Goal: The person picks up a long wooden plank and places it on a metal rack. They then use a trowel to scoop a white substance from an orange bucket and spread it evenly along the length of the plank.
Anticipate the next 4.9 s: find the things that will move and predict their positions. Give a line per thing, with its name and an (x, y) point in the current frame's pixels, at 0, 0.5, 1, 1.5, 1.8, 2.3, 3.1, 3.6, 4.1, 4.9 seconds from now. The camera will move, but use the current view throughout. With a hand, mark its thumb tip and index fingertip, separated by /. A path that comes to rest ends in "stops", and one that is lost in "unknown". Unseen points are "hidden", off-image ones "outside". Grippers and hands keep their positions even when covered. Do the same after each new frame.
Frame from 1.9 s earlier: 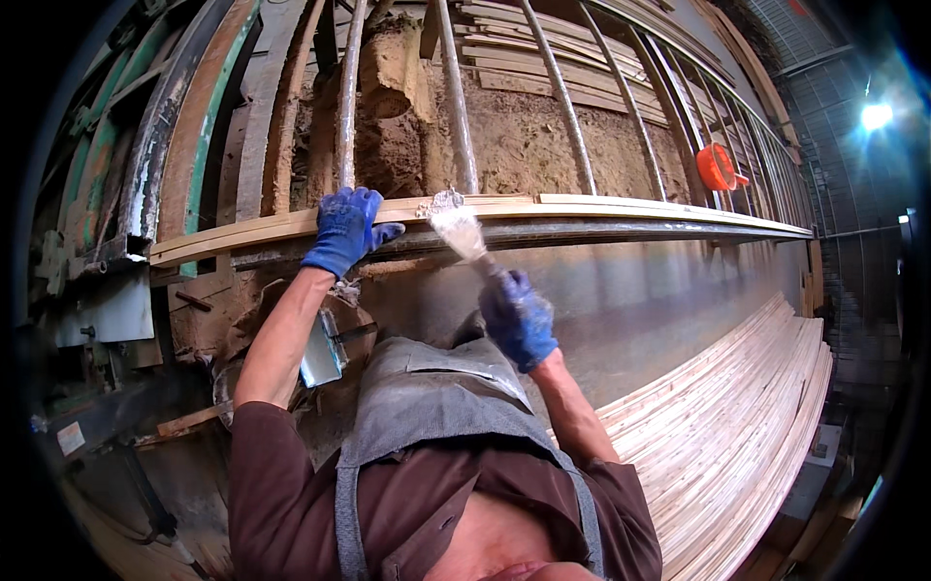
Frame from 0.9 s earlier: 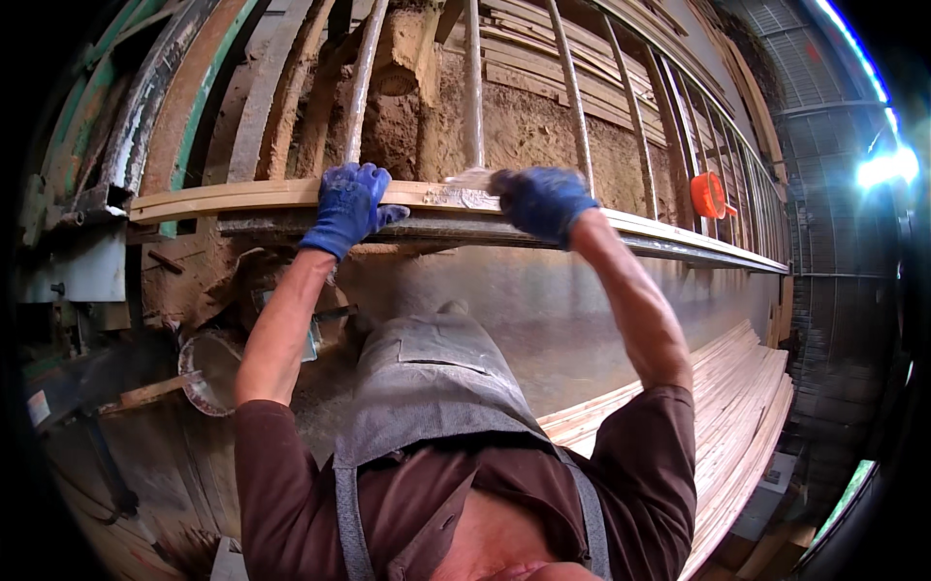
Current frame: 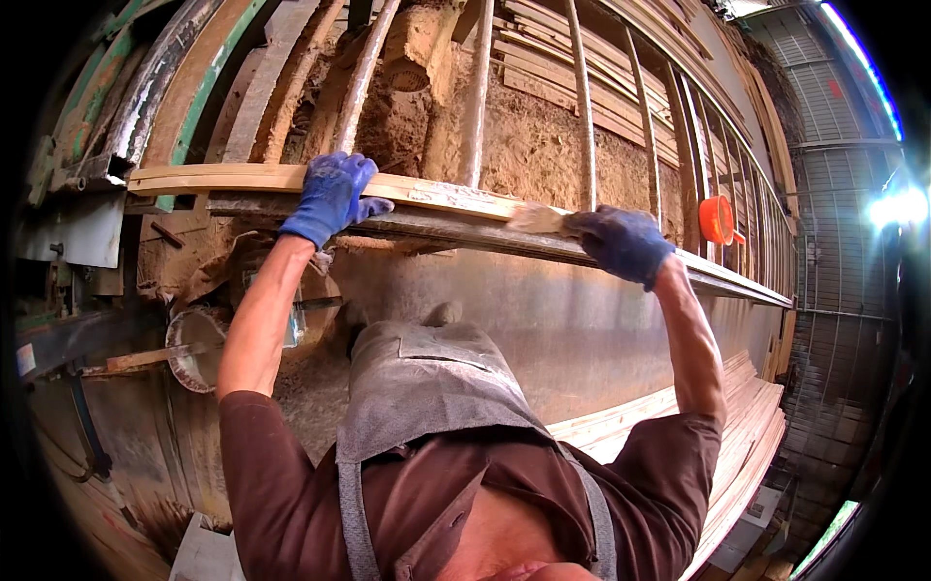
metal putty knife with wooden handle: (553, 221) (516, 239) (562, 213) (553, 253) (539, 233) (591, 304) (465, 227) (434, 215) (547, 229) (467, 229)
left hand: (389, 205)/(368, 173) (383, 208)/(368, 172) (385, 205)/(366, 172) (381, 206)/(364, 171) (381, 205)/(364, 170) (380, 207)/(365, 171) (367, 207)/(353, 170) (370, 203)/(362, 171) (376, 208)/(361, 173) (379, 206)/(365, 171)
right hand: (581, 234)/(564, 222) (514, 286)/(517, 256) (567, 261)/(574, 236) (558, 293)/(562, 263) (552, 263)/(537, 249) (586, 325)/(583, 324) (489, 276)/(490, 236) (471, 257)/(459, 221) (571, 262)/(564, 234) (467, 277)/(480, 254)

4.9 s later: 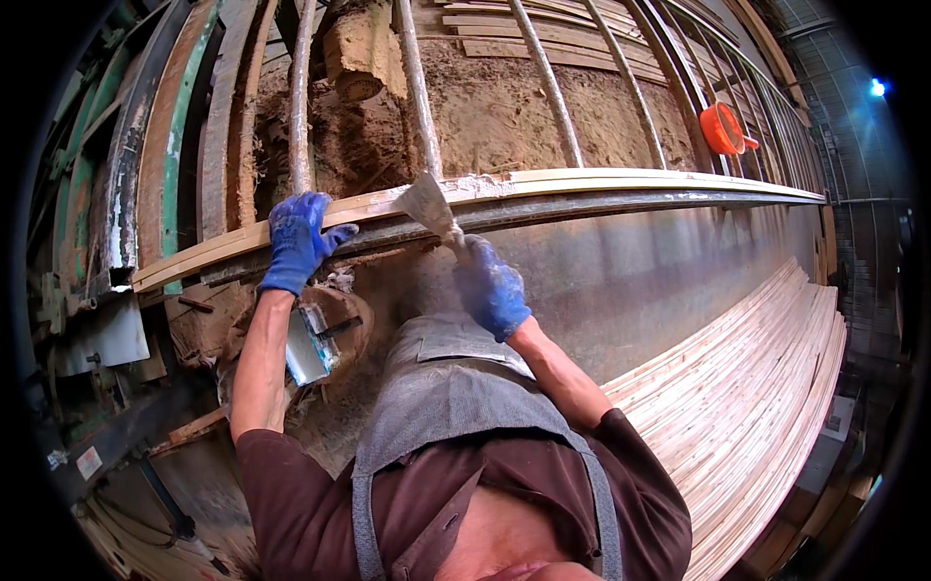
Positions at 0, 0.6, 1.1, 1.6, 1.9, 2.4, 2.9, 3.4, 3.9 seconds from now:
metal putty knife with wooden handle: (442, 224) (534, 206) (535, 200) (595, 203) (498, 217) (562, 210) (554, 214) (525, 203) (572, 203)
right hand: (456, 271)/(462, 244) (535, 242)/(546, 226) (542, 229)/(541, 222) (594, 233)/(591, 232) (516, 253)/(524, 236) (561, 245)/(571, 233) (557, 248)/(569, 235) (542, 228)/(540, 230) (583, 241)/(582, 233)

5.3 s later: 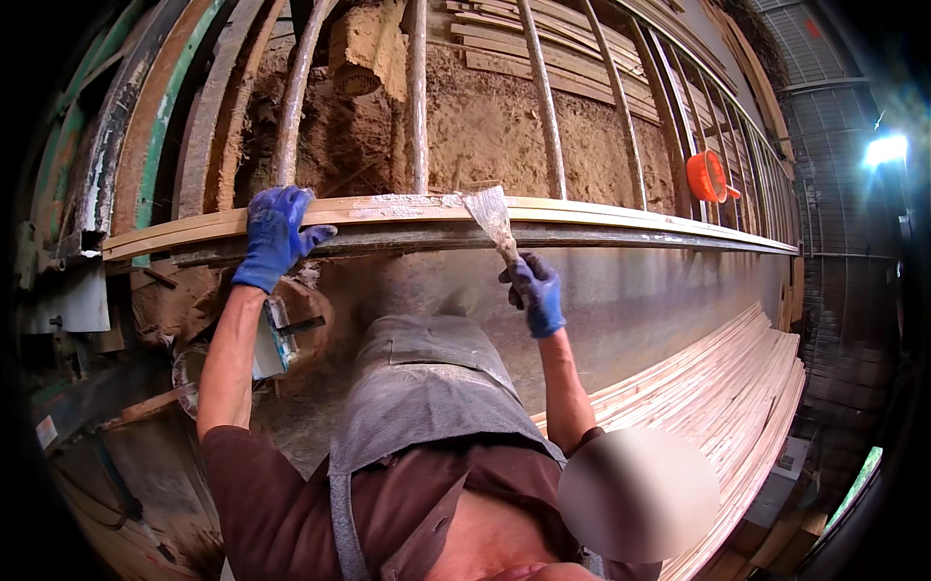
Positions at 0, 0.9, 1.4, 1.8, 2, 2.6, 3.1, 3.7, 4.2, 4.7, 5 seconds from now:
metal putty knife with wooden handle: (500, 234) (741, 207) (715, 191) (706, 180) (730, 181) (516, 235) (426, 245) (483, 179) (471, 185) (500, 151) (425, 165)
left hand: (330, 233)/(309, 195) (289, 238)/(272, 212) (242, 257)/(236, 224) (249, 260)/(237, 234) (273, 263)/(258, 231) (330, 242)/(310, 200) (333, 239)/(312, 202) (338, 239)/(315, 199) (342, 237)/(315, 199) (340, 242)/(312, 207) (338, 241)/(313, 207)
right hand: (521, 259)/(513, 263) (737, 205)/(735, 210) (720, 190)/(715, 193) (719, 192)/(713, 190) (717, 198)/(723, 187) (548, 267)/(547, 245) (438, 301)/(438, 263) (513, 223)/(505, 193) (492, 186)/(490, 189) (526, 153)/(522, 155) (464, 169)/(466, 165)

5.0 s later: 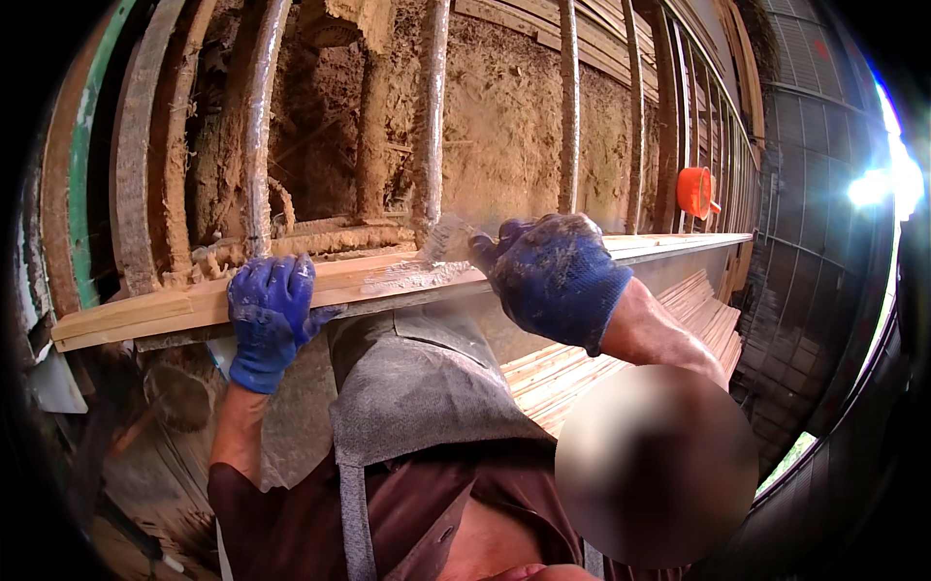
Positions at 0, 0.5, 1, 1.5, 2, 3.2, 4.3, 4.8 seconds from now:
metal putty knife with wooden handle: (465, 244) (562, 232) (544, 250) (573, 264) (558, 290) (542, 255) (581, 230) (540, 255)
right hand: (518, 269)/(516, 254) (591, 257)/(591, 245) (574, 267)/(574, 265) (607, 282)/(595, 261) (592, 318)/(586, 293) (583, 270)/(572, 253) (611, 243)/(608, 233) (565, 266)/(566, 262)

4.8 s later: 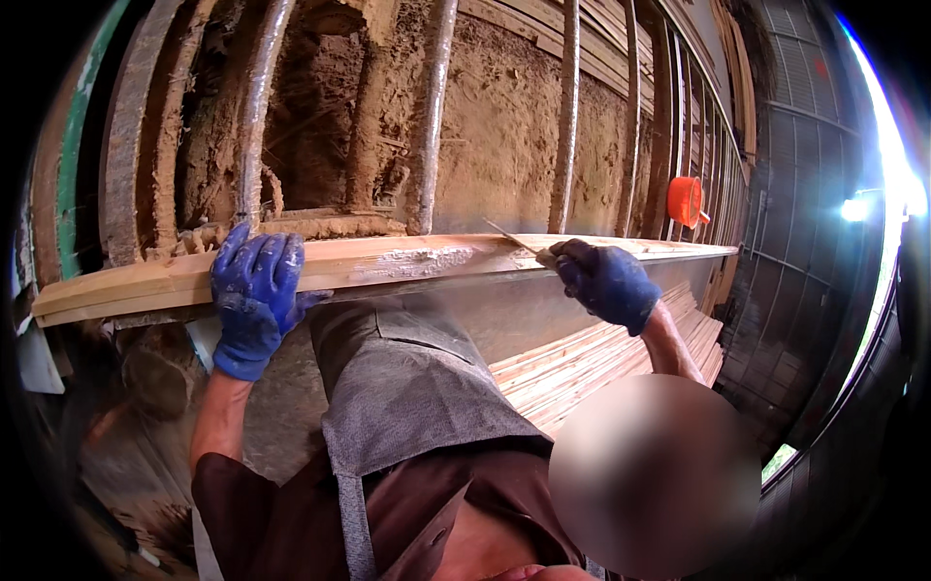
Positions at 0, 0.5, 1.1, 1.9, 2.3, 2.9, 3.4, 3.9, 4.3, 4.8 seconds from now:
metal putty knife with wooden handle: (532, 250) (420, 250) (453, 263) (516, 276) (471, 279) (496, 270) (516, 266) (503, 247) (551, 245) (564, 247)
right hand: (558, 261)/(558, 259) (488, 280)/(473, 248) (501, 298)/(494, 265) (540, 309)/(543, 284) (506, 308)/(505, 284) (528, 306)/(530, 281) (544, 303)/(549, 278) (536, 282)/(536, 257) (569, 269)/(571, 253) (580, 271)/(586, 262)

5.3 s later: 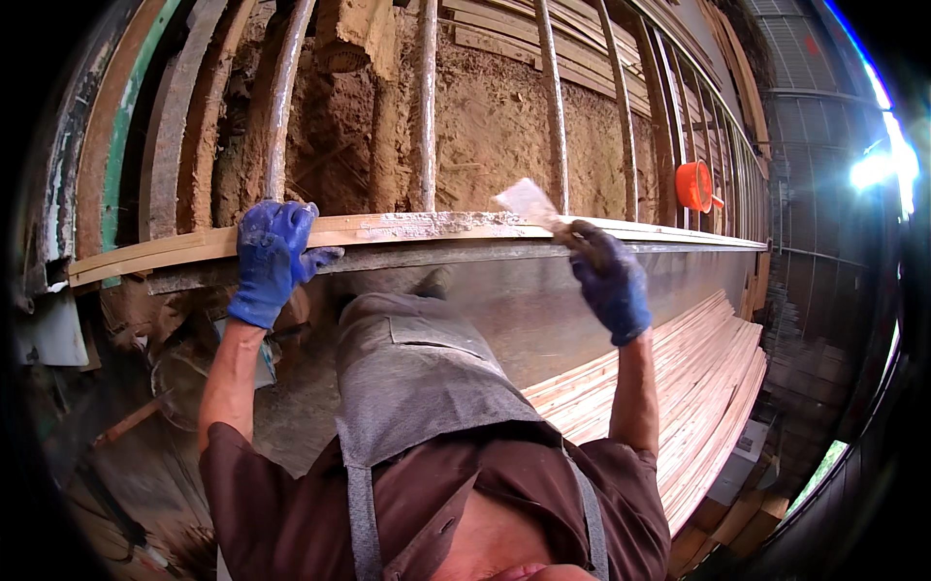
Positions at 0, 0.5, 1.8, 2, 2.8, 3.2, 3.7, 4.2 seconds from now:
metal putty knife with wooden handle: (544, 215) (458, 256) (532, 244) (505, 249) (520, 251) (559, 260) (512, 258) (488, 263)
right hand: (572, 254)/(575, 228) (474, 297)/(489, 274) (532, 288)/(539, 271) (517, 291)/(528, 270) (525, 287)/(530, 275) (560, 295)/(562, 283) (518, 296)/(514, 281) (501, 307)/(502, 285)

